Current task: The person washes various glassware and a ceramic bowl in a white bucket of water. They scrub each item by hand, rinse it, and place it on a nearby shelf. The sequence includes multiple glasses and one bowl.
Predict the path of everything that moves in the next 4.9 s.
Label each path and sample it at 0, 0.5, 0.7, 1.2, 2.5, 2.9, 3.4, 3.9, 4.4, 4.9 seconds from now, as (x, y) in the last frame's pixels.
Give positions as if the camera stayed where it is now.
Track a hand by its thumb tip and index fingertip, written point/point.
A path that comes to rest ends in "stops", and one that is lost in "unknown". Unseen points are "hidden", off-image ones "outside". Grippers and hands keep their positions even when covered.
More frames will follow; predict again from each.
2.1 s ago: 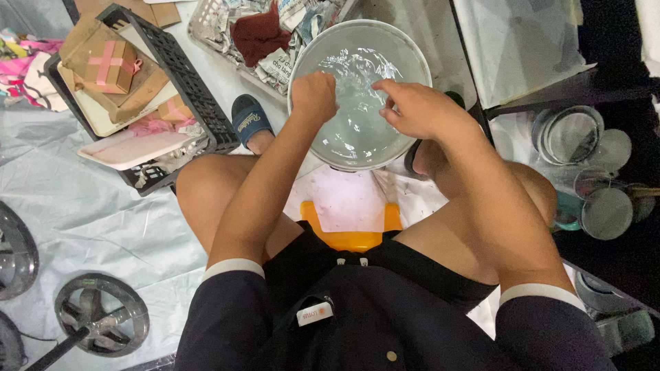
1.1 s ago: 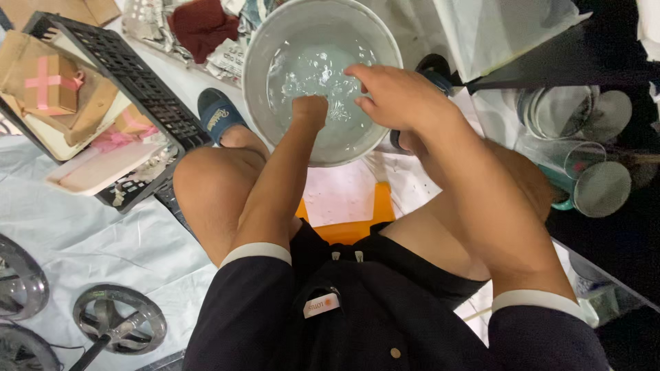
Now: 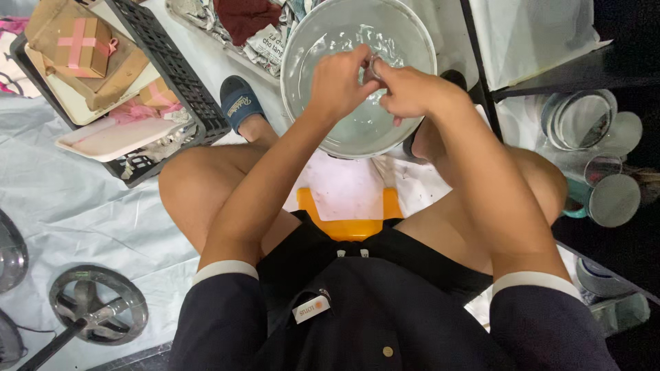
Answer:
small clear glass: (369, 72) (366, 74) (371, 69) (364, 83) (375, 65) (365, 68) (378, 82) (377, 91) (361, 84) (364, 66)
left hand: (378, 84)/(367, 62) (365, 87)/(370, 66) (369, 78)/(375, 57) (363, 98)/(373, 77) (367, 51)/(343, 49) (381, 81)/(363, 64) (362, 80)/(356, 60) (358, 79)/(346, 58) (352, 71)/(340, 49) (360, 77)/(352, 73)
right hand: (392, 99)/(373, 66) (377, 110)/(373, 79) (373, 99)/(364, 74) (380, 107)/(370, 89) (378, 78)/(383, 74) (368, 90)/(359, 55) (372, 86)/(387, 78) (378, 114)/(382, 99) (351, 100)/(352, 74) (354, 82)/(360, 70)

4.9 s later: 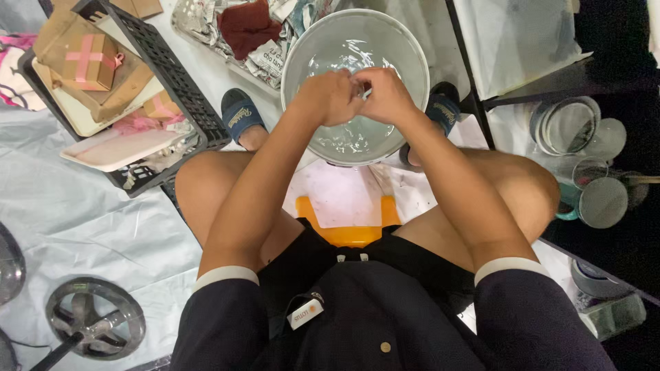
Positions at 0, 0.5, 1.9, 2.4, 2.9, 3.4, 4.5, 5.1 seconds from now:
small clear glass: (360, 88) (360, 98) hidden outside outside hidden hidden hidden
small brown ceramic footed bowl: hidden hidden hidden hidden hidden outside outside (385, 58)
left hand: (357, 98)/(350, 94) (357, 103)/(343, 91) (378, 92)/(374, 75) (444, 49)/(470, 21) (454, 59)/(475, 29) (449, 71)/(476, 33) (437, 77)/(454, 45) (381, 90)/(398, 17)
right hand: (351, 102)/(357, 91) (352, 115)/(352, 98) (342, 117)/(339, 113) (434, 5)/outside outside outside outside (378, 88)/(366, 76)

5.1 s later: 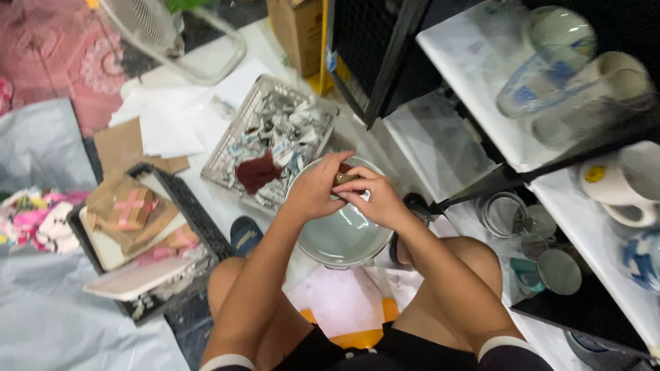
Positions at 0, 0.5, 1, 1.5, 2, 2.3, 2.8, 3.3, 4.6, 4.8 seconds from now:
small brown ceramic footed bowl: (343, 177) (323, 210) (317, 231) (332, 225) (330, 194) (332, 206) (319, 231) (328, 226) (319, 214) (318, 224)
left hand: (346, 197)/(349, 153) (322, 224)/(322, 200) (314, 241)/(311, 226) (329, 237)/(326, 222) (337, 205)/(328, 182) (332, 197)/(336, 205) (331, 229)/(314, 227) (329, 236)/(324, 218) (325, 227)/(318, 209) (319, 228)/(316, 218)
right hand: (343, 196)/(334, 189) (361, 209)/(355, 186) (363, 206)/(359, 185) (355, 205)/(351, 187) (358, 203)/(354, 184) (357, 205)/(353, 187) (352, 210)/(348, 194) (354, 212)/(349, 195) (338, 208)/(333, 190) (341, 210)/(336, 192)

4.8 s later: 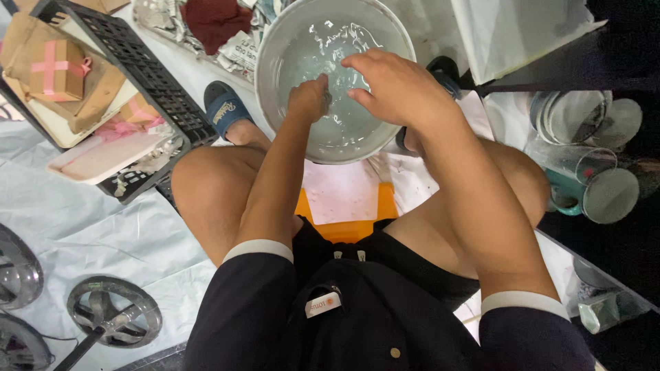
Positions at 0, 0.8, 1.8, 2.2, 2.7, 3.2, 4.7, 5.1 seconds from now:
small brown ceramic footed bowl: (325, 100) (352, 83) (331, 102) (334, 100) (352, 87) (335, 94) (345, 57) (340, 50)
left hand: (327, 103)/(323, 89) (360, 99)/(353, 70) (330, 107)/(330, 96) (334, 106)/(333, 93) (353, 90)/(349, 84) (340, 95)/(335, 86) (329, 34)/(337, 60) (335, 56)/(318, 43)
right hand: (352, 95)/(346, 62) (351, 74)/(344, 36) (354, 88)/(347, 54) (366, 84)/(361, 53) (343, 73)/(335, 35) (335, 82)/(326, 46) (354, 48)/(338, 35) (354, 46)/(331, 20)

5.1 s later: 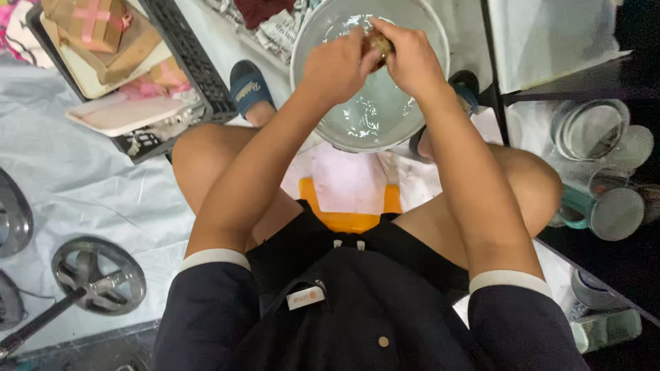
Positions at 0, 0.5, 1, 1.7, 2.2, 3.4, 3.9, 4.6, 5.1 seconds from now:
small brown ceramic footed bowl: (378, 48) (387, 66) (382, 87) (390, 59) (392, 61) hidden hidden (390, 73) (380, 52)
left hand: (374, 52)/(358, 39) (371, 72)/(368, 62) (366, 72)/(362, 59) (360, 62)/(359, 53) (375, 73)/(374, 57) (364, 80)/(368, 66) (363, 81)/(369, 66) (380, 60)/(380, 41) (372, 40)/(366, 22)
right hand: (393, 46)/(376, 19) (385, 75)/(403, 52) (371, 85)/(372, 90) (401, 62)/(409, 35) (381, 81)/(406, 55) (355, 113)/(350, 87) (358, 114)/(356, 91) (387, 45)/(372, 65) (376, 46)/(382, 35)

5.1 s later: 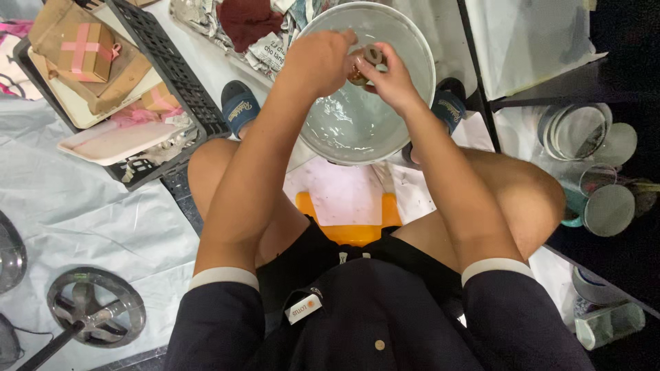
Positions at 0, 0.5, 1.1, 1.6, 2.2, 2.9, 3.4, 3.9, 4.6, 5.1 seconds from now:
small brown ceramic footed bowl: (364, 67) (374, 81) (359, 110) (345, 79) (368, 93) (364, 85) (360, 87) (359, 64) (372, 63) (363, 66)
left hand: (356, 57)/(350, 40) (360, 69)/(355, 50) (352, 63)/(342, 39) (343, 56)/(335, 35) (352, 83)/(343, 62) (353, 109)/(349, 71) (352, 102)/(339, 76) (363, 82)/(341, 63) (382, 84)/(369, 47) (363, 84)/(362, 45)
right hand: (360, 62)/(365, 51) (366, 77)/(381, 64) (352, 90)/(353, 107) (350, 62)/(344, 58) (365, 83)/(376, 77) (371, 62)/(355, 78) (371, 63)/(352, 79) (358, 95)/(360, 90) (364, 139)/(361, 113) (369, 128)/(367, 107)

